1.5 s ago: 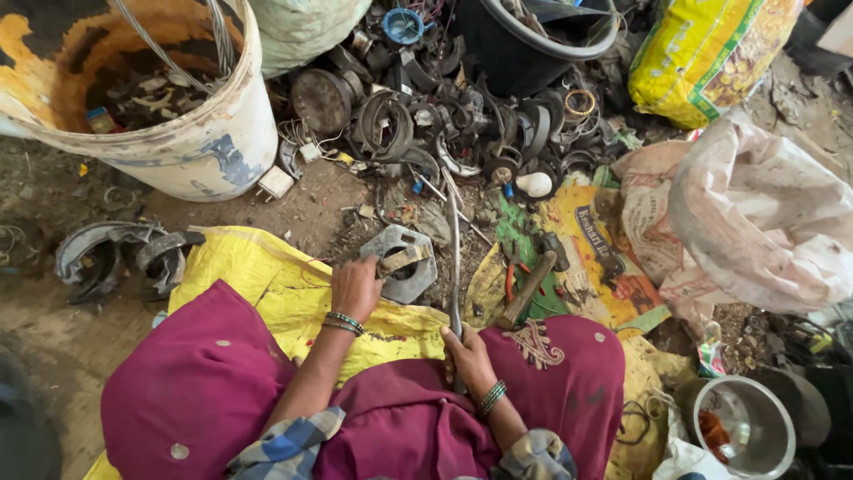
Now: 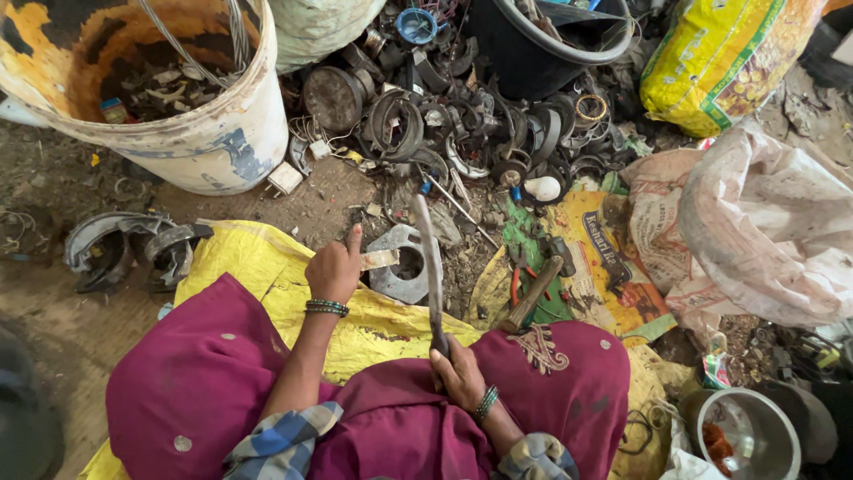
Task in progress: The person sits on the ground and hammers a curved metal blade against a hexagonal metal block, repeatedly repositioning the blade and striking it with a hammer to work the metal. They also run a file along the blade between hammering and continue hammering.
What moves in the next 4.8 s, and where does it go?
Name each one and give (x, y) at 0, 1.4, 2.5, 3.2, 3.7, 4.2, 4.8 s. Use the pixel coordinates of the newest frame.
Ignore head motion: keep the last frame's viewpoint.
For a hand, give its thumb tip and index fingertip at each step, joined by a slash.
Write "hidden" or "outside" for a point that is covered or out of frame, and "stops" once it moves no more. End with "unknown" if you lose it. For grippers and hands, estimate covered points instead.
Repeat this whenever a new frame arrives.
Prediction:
curved blade with black handle: (435, 283) (419, 252) (391, 269) (396, 257) (400, 256) (396, 248) (393, 249)
right hand: (433, 351)/(437, 358) (422, 328)/(426, 318) (406, 338)/(413, 345) (414, 332)/(418, 334) (405, 315)/(411, 317) (403, 297)/(407, 293) (399, 310)/(402, 313)

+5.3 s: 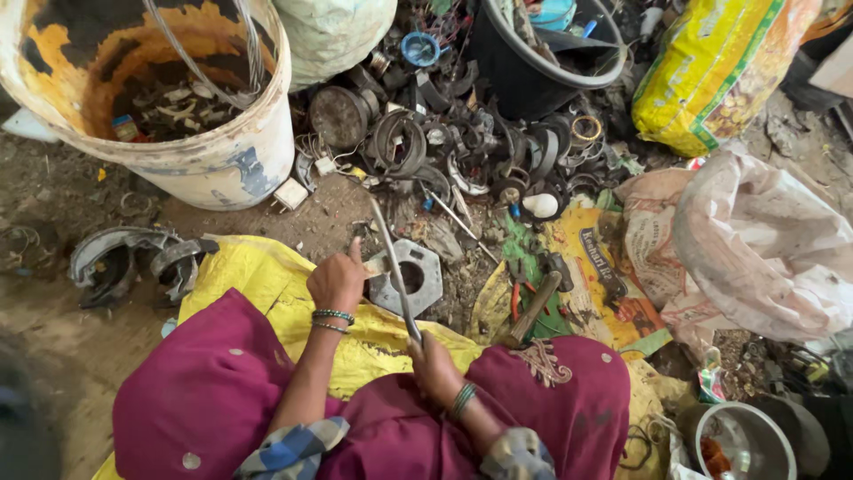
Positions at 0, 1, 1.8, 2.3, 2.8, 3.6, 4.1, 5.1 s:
curved blade with black handle: (397, 279) (538, 282) (398, 281) (425, 298) (400, 287) (473, 250) (446, 264) (391, 283)
right hand: (407, 338)/(414, 348) (463, 333)/(449, 343) (414, 354)/(420, 360) (424, 344)/(432, 352) (411, 351)/(420, 355) (453, 337)/(450, 344) (441, 339)/(440, 352) (405, 355)/(407, 360)

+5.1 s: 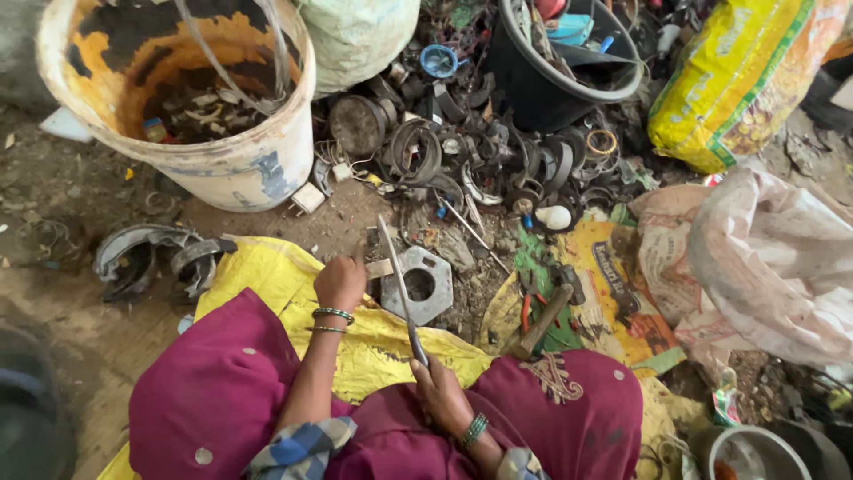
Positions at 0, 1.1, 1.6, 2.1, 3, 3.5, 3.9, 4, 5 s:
curved blade with black handle: (401, 289) (407, 289) (428, 290) (408, 291) (569, 291) (517, 264) (452, 271) (509, 264) (445, 280)
right hand: (413, 361)/(414, 367) (421, 363)/(422, 367) (426, 351)/(424, 360) (413, 353)/(419, 366) (476, 355)/(465, 353) (470, 348)/(461, 350) (447, 347)/(446, 362) (471, 350)/(461, 353) (443, 337)/(441, 351)

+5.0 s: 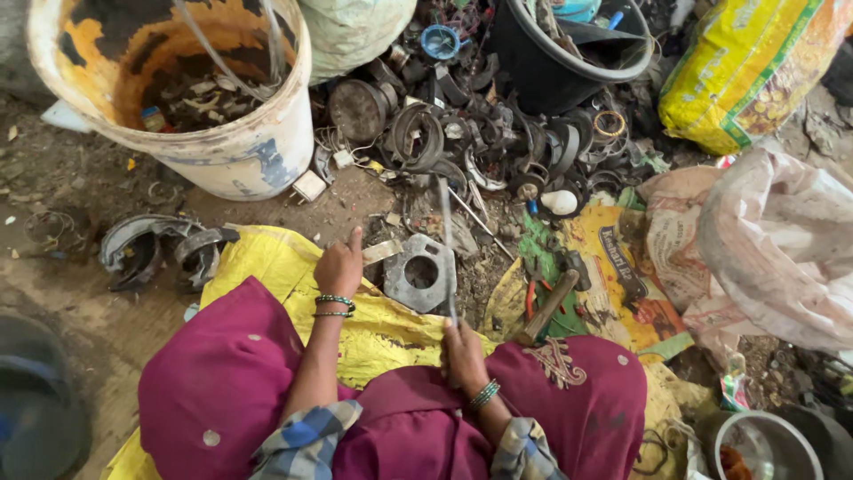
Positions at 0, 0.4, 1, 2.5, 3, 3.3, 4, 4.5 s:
curved blade with black handle: (449, 267) (520, 279) (505, 282) (500, 288) stops
curved metal brake shoe with pale face: (381, 251) (393, 235) (171, 259) stops
dark curved metal brake shoe: (482, 175) (482, 175) (482, 175) (482, 175) (493, 175) (513, 196) (412, 250) (425, 272)
left hand: (358, 227)/(349, 258) (403, 227)/(376, 245) (345, 247)/(318, 219) (393, 283)/(382, 257) (395, 283)/(384, 258) (422, 268)/(412, 253) (425, 276)/(407, 242) (408, 294)/(410, 275)
right hand: (448, 323)/(446, 337) (499, 300)/(499, 302) (451, 313)/(476, 293) (486, 194)/(491, 175) (500, 173)/(501, 176) (540, 212)/(519, 207) (573, 283)/(569, 278) (551, 278)/(540, 279)

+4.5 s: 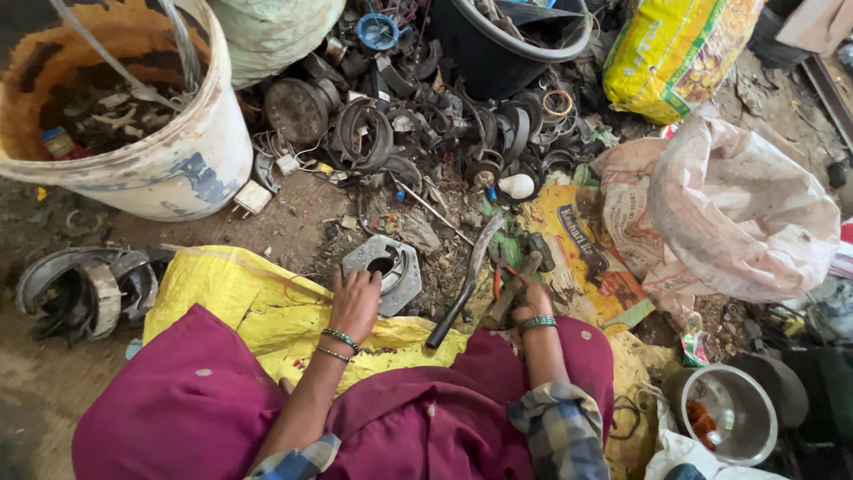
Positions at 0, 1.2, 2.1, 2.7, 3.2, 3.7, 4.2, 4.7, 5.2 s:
hammer with wooden handle: (514, 287) (499, 300) (439, 311) (506, 276) (589, 274) (472, 323) (491, 302) (626, 289) (473, 330)
left hand: (377, 296)/(377, 275) (387, 311)/(389, 286) (390, 303)/(392, 292) (392, 312)/(394, 293) (390, 316)/(393, 295) (394, 313)/(393, 294) (394, 317)/(392, 294) (399, 315)/(394, 289) (400, 313)/(393, 295)
right hand: (518, 262)/(507, 264) (471, 330)/(495, 308) (430, 337)/(440, 326) (482, 313)/(489, 301) (539, 312)/(540, 302) (458, 345)/(462, 340) (467, 330)/(474, 327) (555, 327)/(551, 321) (456, 353)/(460, 355)

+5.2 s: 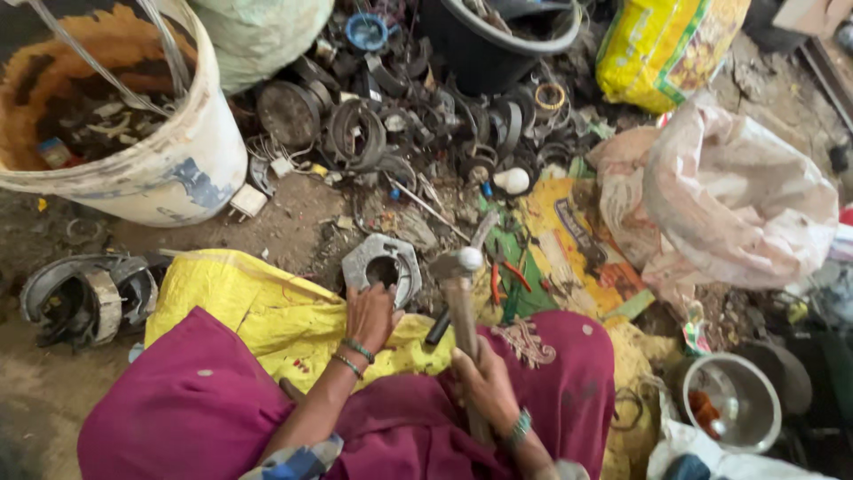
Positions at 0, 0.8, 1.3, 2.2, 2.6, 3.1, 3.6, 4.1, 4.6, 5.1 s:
hammer with wooden handle: (462, 323) (483, 315) (460, 315) (460, 312) (639, 288) (476, 314) (453, 317) (615, 289) (456, 328) (545, 295)
left hand: (400, 311)/(393, 294) (403, 306)/(393, 282) (394, 306)/(395, 291) (392, 299)/(393, 279) (403, 308)/(397, 282) stops
right hand: (456, 349)/(460, 351) (474, 345)/(477, 341) (452, 342)/(460, 332) (448, 332)/(454, 330) (568, 320)/(568, 311) (468, 341)/(468, 340) (453, 341)/(458, 334) (552, 326)/(551, 317) (451, 356)/(456, 355) (499, 325)/(497, 327)

